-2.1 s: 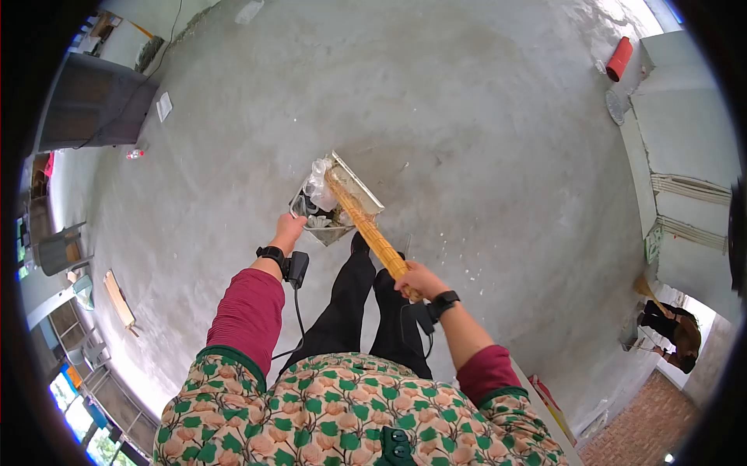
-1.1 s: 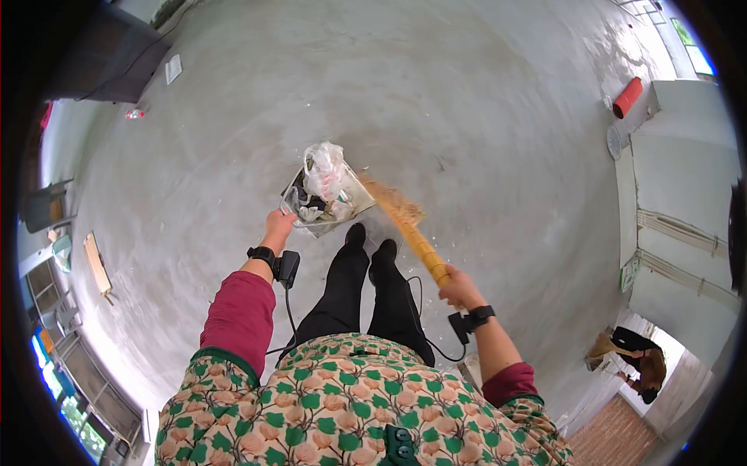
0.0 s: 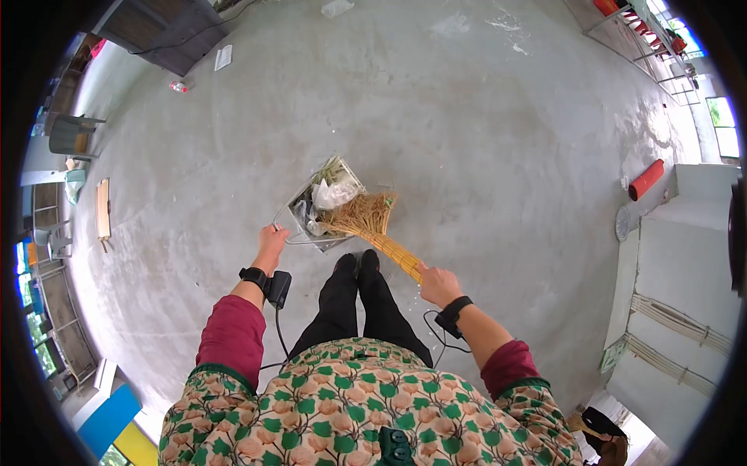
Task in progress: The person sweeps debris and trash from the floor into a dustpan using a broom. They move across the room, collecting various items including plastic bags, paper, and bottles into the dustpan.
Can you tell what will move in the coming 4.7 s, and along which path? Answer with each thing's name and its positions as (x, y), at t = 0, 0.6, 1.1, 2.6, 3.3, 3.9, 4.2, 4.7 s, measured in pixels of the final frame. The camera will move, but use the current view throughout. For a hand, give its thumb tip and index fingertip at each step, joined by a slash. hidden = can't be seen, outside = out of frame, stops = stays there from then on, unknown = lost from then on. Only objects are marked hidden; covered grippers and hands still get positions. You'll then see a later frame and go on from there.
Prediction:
straw broom with yellow handle: (379, 239) (401, 210) (360, 191) (262, 161) (261, 112) (267, 86) (244, 89) (259, 73)
metal dustpan with wire handle: (328, 203) (311, 193) (277, 189) (227, 183) (217, 133) (216, 122) (218, 117) (238, 80)
white plastic bag with red print: (334, 193) (321, 172) (298, 139) (228, 152) (227, 102) (227, 93) (213, 96) (245, 66)
left hand: (286, 233)/(281, 238) (273, 217)/(270, 220) (254, 210)/(252, 215) (224, 207)/(225, 211) (207, 155)/(208, 159) (205, 142)/(206, 149) (202, 141)/(202, 147) (217, 105)/(216, 108)
right hand: (428, 284)/(424, 267) (472, 279)/(462, 246) (374, 242)/(377, 227) (300, 173)/(302, 164) (299, 116)/(298, 111) (282, 103)/(287, 97) (277, 90)/(279, 88) (295, 71)/(296, 71)

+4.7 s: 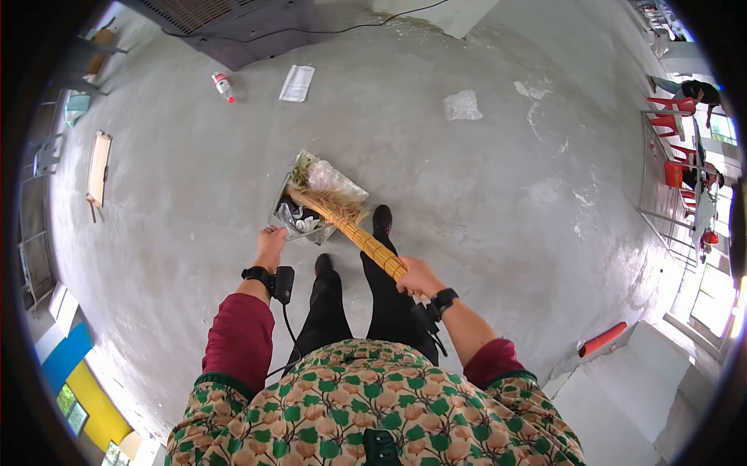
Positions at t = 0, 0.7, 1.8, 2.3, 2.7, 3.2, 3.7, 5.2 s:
straw broom with yellow handle: (353, 233) (429, 183) (421, 176) (308, 219) (271, 199) (315, 106) (261, 178) (350, 326)
metal dustpan with wire handle: (317, 199) (334, 184) (334, 193) (307, 202) (236, 196) (224, 182) (230, 180) (297, 239)
white plastic bag with red print: (331, 181) (353, 171) (351, 180) (332, 191) (285, 179) (236, 166) (230, 170) (315, 236)
clear bubble wrap piece: (462, 106) (462, 106) (367, 159) (279, 220) (237, 203) (222, 200) (223, 198) (285, 200)
left hand: (285, 230)/(282, 234) (296, 227)/(291, 231) (297, 225)/(292, 230) (254, 225)/(247, 232) (222, 228)/(223, 220) (199, 215)/(198, 222) (197, 218)/(198, 223) (247, 226)/(245, 220)
right hand: (399, 287)/(396, 267) (449, 236)/(448, 224) (424, 233)/(425, 221) (349, 263)/(346, 247) (318, 251)/(323, 243) (337, 163)/(346, 150) (302, 223)/(303, 206) (333, 385)/(344, 373)

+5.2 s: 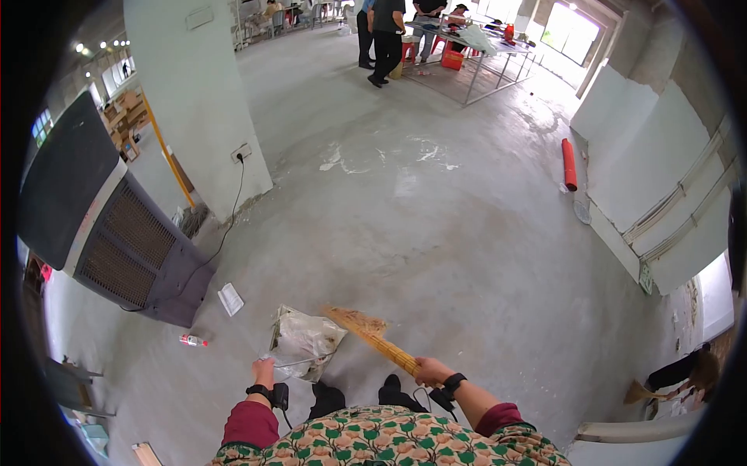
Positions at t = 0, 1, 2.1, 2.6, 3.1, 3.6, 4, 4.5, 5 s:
straw broom with yellow handle: (371, 338) (470, 356) (462, 351) (507, 377) (453, 368) (433, 353) (382, 378) (304, 360) (265, 324)
metal dustpan with wire handle: (305, 343) (379, 333) (395, 326) (441, 342) (440, 343) (409, 341) (345, 374) (265, 405) (247, 396)
white plastic bag with red print: (310, 331) (387, 328) (402, 324) (449, 342) (443, 336) (403, 343) (328, 375) (261, 405) (241, 400)
clear bubble wrap piece: (292, 353) (359, 338) (372, 323) (423, 339) (418, 337) (385, 357) (329, 396) (264, 424) (248, 416)
left hand: (273, 360)/(270, 362) (345, 334)/(339, 337) (370, 334)/(364, 333) (405, 344)/(402, 344) (410, 351)/(407, 351) (376, 360)/(376, 365) (311, 401)/(312, 406) (265, 431)/(266, 431) (243, 429)/(246, 432)
right hand: (417, 383)/(415, 371) (461, 382)/(464, 382) (450, 383)/(454, 378) (492, 418)/(495, 410) (462, 413)/(462, 406) (473, 382)/(468, 373) (436, 406)/(428, 391) (365, 401)/(367, 392) (308, 344)/(308, 340)

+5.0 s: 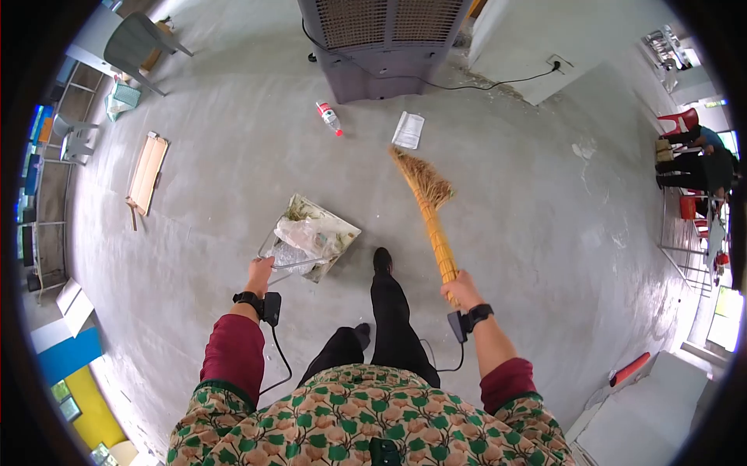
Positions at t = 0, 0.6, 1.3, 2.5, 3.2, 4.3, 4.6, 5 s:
straw broom with yellow handle: (431, 219) (363, 231) (351, 237) (389, 298) (409, 414) (386, 399) (387, 406) (411, 435)
metal dustpan with wire handle: (314, 239) (299, 220) (293, 218) (314, 240) (393, 315) (406, 371) (405, 362) (406, 356)
white plastic bag with red print: (303, 235) (295, 218) (290, 215) (308, 233) (391, 309) (408, 368) (403, 360) (406, 353)
clear bubble wrap piece: (291, 256) (277, 239) (274, 236) (282, 232) (376, 291) (412, 354) (406, 338) (401, 333)
left hand: (271, 264)/(270, 266) (266, 248)/(265, 258) (264, 249)/(263, 259) (277, 240)/(275, 238) (364, 299)/(359, 289) (388, 366)/(387, 351) (389, 356)/(386, 341) (395, 361)/(390, 342)
right hand: (444, 292)/(448, 287) (394, 292)/(397, 279) (384, 295)/(387, 281) (359, 349)/(366, 345) (369, 419)/(372, 419) (338, 417)/(341, 415) (343, 424)/(347, 422) (373, 441)/(374, 441)

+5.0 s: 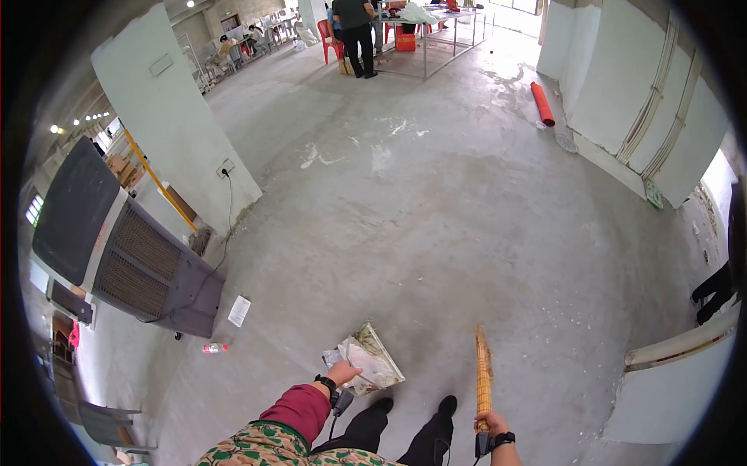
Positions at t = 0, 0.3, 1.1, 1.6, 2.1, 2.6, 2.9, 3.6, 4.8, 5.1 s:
straw broom with yellow handle: (483, 375) (491, 374) (515, 357) (479, 319) (504, 251) (478, 340) (534, 301) (538, 309) (490, 325) (473, 352)
metal dustpan with wire handle: (366, 361) (391, 357) (439, 341) (431, 340) (437, 338) (442, 348) (465, 334) (464, 325) (436, 350) (427, 365)
white plastic bag with red print: (362, 360) (383, 357) (434, 340) (426, 341) (431, 338) (440, 341) (459, 333) (458, 327) (432, 325) (407, 342)
clear bubble wrap piece: (336, 358) (361, 360) (412, 347) (406, 345) (411, 344) (423, 348) (445, 346) (444, 339) (423, 362) (419, 375)
left hand: (361, 371)/(349, 370) (376, 365)/(366, 364) (419, 353)/(410, 352) (413, 357)/(403, 358) (419, 351)/(414, 349) (425, 355)/(419, 353) (440, 350)/(432, 350) (450, 345)/(442, 347) (423, 377)/(419, 380) (421, 390)/(417, 393)
right hand: (476, 417)/(478, 416) (484, 412)/(486, 411) (507, 397)/(510, 394) (489, 382)/(489, 370) (518, 331)/(520, 310) (511, 384)/(508, 378) (541, 345)/(543, 339) (545, 347)/(547, 344) (516, 353)/(513, 349) (525, 362)/(514, 354)

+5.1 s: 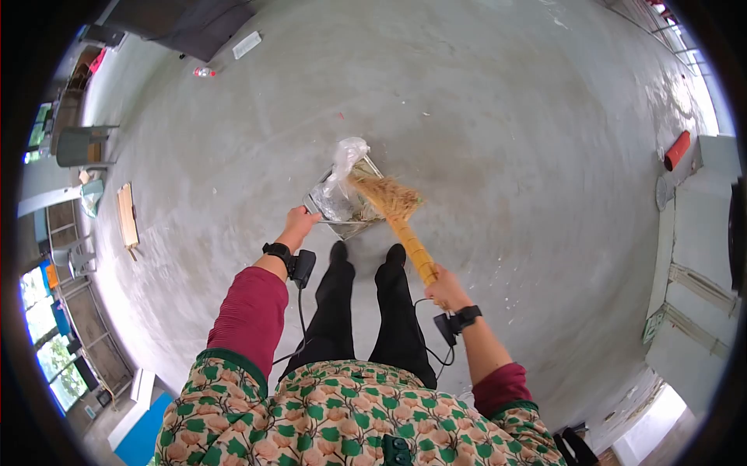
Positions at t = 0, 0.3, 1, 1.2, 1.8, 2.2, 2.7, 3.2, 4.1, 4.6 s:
straw broom with yellow handle: (399, 227) (430, 205) (271, 222) (269, 216) (337, 166) (308, 162) (251, 214) (214, 240) (181, 172) (176, 252)
metal dustpan with wire handle: (348, 197) (324, 201) (257, 207) (247, 207) (250, 196) (247, 201) (239, 208) (199, 259) (185, 270) (182, 272)
white plastic bag with red print: (349, 158) (341, 168) (239, 200) (230, 193) (252, 178) (243, 184) (218, 214) (195, 262) (181, 274) (180, 274)
clear bubble wrap piece: (331, 200) (304, 207) (237, 220) (231, 224) (238, 212) (235, 220) (224, 231) (201, 276) (186, 291) (184, 287)
left hand: (319, 216)/(316, 215) (290, 220)/(286, 221) (245, 238)/(242, 238) (235, 237)/(236, 237) (231, 239)/(231, 241) (234, 241)/(233, 246) (239, 241)/(239, 244) (205, 288)/(206, 285) (189, 306)/(191, 306) (186, 304)/(187, 304)
right hand: (428, 292)/(430, 272) (443, 276)/(448, 259) (317, 259)/(317, 237) (321, 259)/(321, 229) (369, 210)/(374, 196) (361, 202)/(362, 178) (301, 220)/(294, 204) (255, 247)/(246, 217) (194, 178)/(200, 172) (185, 249)/(190, 243)

